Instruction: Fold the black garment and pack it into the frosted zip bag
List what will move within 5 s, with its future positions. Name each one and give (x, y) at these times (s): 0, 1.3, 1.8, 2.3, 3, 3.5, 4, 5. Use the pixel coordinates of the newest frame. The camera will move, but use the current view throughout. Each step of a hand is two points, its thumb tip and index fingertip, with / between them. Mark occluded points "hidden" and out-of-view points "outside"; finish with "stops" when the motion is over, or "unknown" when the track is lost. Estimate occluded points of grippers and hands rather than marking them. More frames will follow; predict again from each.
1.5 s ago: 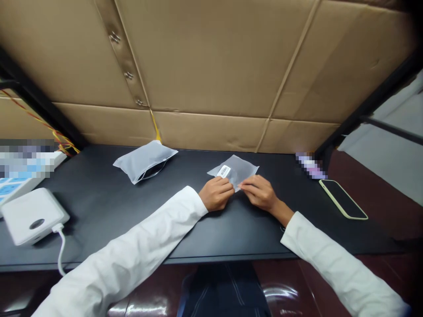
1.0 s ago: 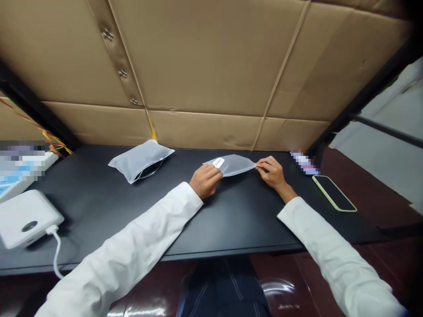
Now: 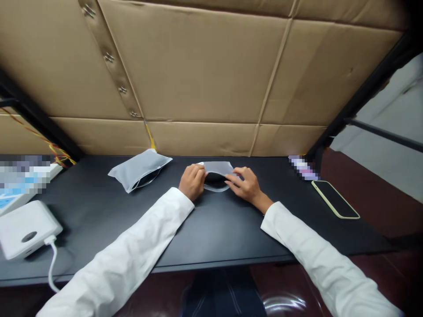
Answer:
frosted zip bag with white label: (217, 173) (212, 170) (209, 167) (201, 163) stops
black garment: (215, 180) (219, 181) (232, 177) (218, 188) (217, 192) (212, 198) (210, 198) (225, 185)
left hand: (205, 174)/(207, 176) (207, 177)/(215, 170) (213, 192)/(220, 185) (202, 178)/(200, 169) (206, 191)/(210, 176) (200, 184)/(197, 194) (201, 204)/(209, 182) (199, 198)/(205, 193)
right hand: (228, 181)/(225, 177) (230, 181)/(226, 180) (249, 162)/(239, 172) (229, 171)/(222, 179) (232, 167)/(223, 164) (232, 171)/(227, 169) (232, 184)/(225, 170) (253, 177)/(252, 175)

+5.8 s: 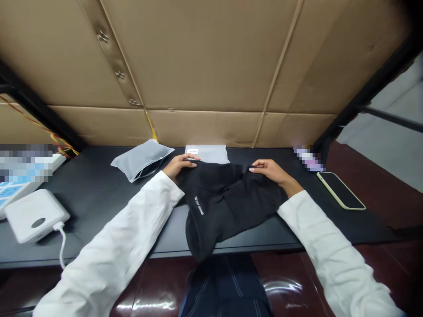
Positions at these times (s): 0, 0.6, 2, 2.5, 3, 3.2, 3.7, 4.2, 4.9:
black garment: (228, 203) (232, 203) (239, 193) (238, 194) (237, 196) (236, 200) (228, 199) (230, 199) (239, 152)
left hand: (198, 166)/(198, 160) (203, 227)/(225, 212) (221, 228)/(236, 213) (210, 217)/(235, 209) (208, 206)/(235, 200) (212, 204)/(233, 204) (226, 192)/(228, 191) (230, 188)/(221, 174) (198, 167)/(206, 167)
right hand: (251, 170)/(252, 169) (258, 184)/(255, 176) (253, 157)/(252, 159) (248, 167)/(248, 156) (246, 175)/(244, 156) (249, 181)/(236, 175) (235, 200)/(234, 197) (228, 187)/(223, 174) (238, 157)/(244, 143)

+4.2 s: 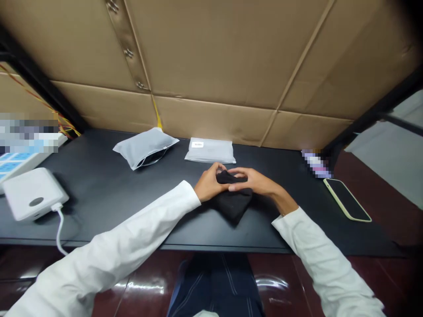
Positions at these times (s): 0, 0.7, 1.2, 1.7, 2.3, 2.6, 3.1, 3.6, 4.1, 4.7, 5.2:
frosted zip bag with white label: (211, 151) (215, 156) (223, 158) (228, 154) (219, 154) (219, 158) (217, 157) (220, 158) (224, 156) (225, 153) (226, 148)
black garment: (233, 197) (249, 149) (213, 184) (214, 178) (216, 172) stops
left hand: (234, 185)/(226, 171) (203, 160)/(211, 162) (214, 172)/(221, 153) (215, 170)/(233, 159) (209, 164)/(213, 169) (201, 161)/(208, 161) (216, 172)/(217, 176) (222, 182)/(224, 180) (220, 167)/(213, 168) (204, 161)/(203, 161) (208, 164)/(209, 152)
right hand: (233, 184)/(228, 170) (248, 155)/(255, 140) (221, 178)/(209, 174) (224, 165)/(230, 159) (240, 165)/(235, 150) (231, 178)/(225, 168) (228, 180)/(222, 181) (227, 179)/(225, 182) (233, 167)/(231, 168) (244, 165)/(244, 164) (238, 169)/(239, 160)

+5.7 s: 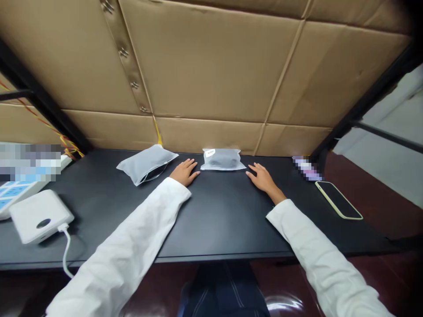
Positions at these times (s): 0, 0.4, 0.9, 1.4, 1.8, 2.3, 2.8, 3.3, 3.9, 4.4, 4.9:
frosted zip bag with white label: (222, 159) (222, 159) (228, 164) (232, 167) (231, 168) (231, 165) (225, 169) (219, 171) (220, 170) (219, 172) (213, 162)
black garment: (216, 180) (216, 180) (216, 180) (216, 180) (216, 180) (216, 180) (216, 180) (224, 184) (223, 182) (243, 172) (226, 184)
left hand: (199, 172)/(197, 163) (199, 173)/(198, 164) (212, 178)/(212, 181) (222, 187)/(223, 189) (223, 186)/(224, 188) (214, 176)/(216, 179) (216, 177)/(215, 178) (217, 177)/(218, 178) (220, 179)/(220, 179) (215, 178)/(224, 173) (208, 179)/(210, 174)
right hand: (248, 172)/(249, 165) (247, 172)/(249, 166) (233, 178)/(230, 171) (228, 187)/(226, 187) (247, 174)/(246, 174) (259, 166)/(258, 166) (240, 176)/(243, 174) (222, 191)/(222, 176) (225, 181)/(222, 178) (251, 167)/(249, 166) (242, 170)/(249, 172)

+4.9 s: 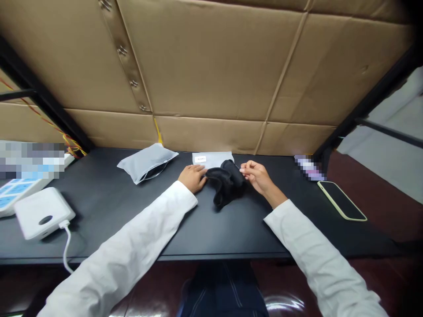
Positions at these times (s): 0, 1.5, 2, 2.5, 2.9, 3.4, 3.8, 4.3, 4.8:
black garment: (225, 183) (221, 190) (224, 187) (221, 187) (223, 186) (220, 185) (223, 190) (224, 203) (232, 191)
left hand: (208, 178)/(210, 173) (202, 186)/(212, 186) (199, 177)/(208, 180) (193, 173)/(194, 179) (204, 205)/(202, 188) (188, 196)/(203, 187) (194, 177)/(197, 171) (198, 188)/(203, 178) (212, 203)/(218, 191)
right hand: (241, 169)/(248, 171) (233, 180)/(235, 172) (258, 174)/(244, 164) (255, 195)/(244, 170) (253, 195)/(250, 182) (250, 181)/(250, 180) (253, 170)/(251, 171) (258, 178)/(256, 180) (261, 169)/(268, 164)

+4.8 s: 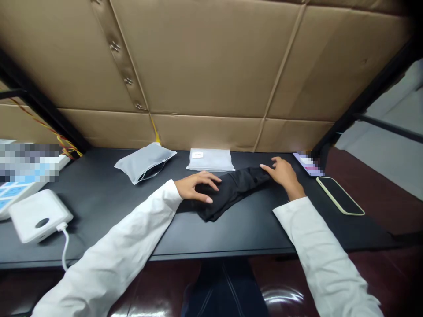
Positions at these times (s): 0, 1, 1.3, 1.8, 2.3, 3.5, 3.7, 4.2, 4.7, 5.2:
frosted zip bag with white label: (210, 160) (210, 160) (210, 160) (210, 160) (210, 160) (217, 170) (231, 169) (223, 164) (226, 168) (218, 168)
black garment: (231, 189) (213, 186) (213, 183) (210, 181) (223, 179) (250, 161) (218, 192) (218, 189) (217, 183) (216, 178)
left hand: (211, 202)/(218, 190) (209, 179)/(203, 167) (209, 174)/(202, 163) (207, 169)/(203, 162) (226, 199)/(233, 189) (207, 178)/(211, 179) (217, 189)/(223, 178) (213, 179)/(223, 167) (217, 185)/(233, 175) (204, 175)/(207, 178)
right hand: (260, 166)/(268, 161) (239, 181)/(221, 172) (242, 174)/(233, 167) (231, 187)/(216, 180) (228, 178)/(228, 168) (245, 168)/(252, 154) (228, 197)/(217, 195) (226, 188)/(215, 179) (221, 181)/(224, 176) (223, 180)/(222, 165)

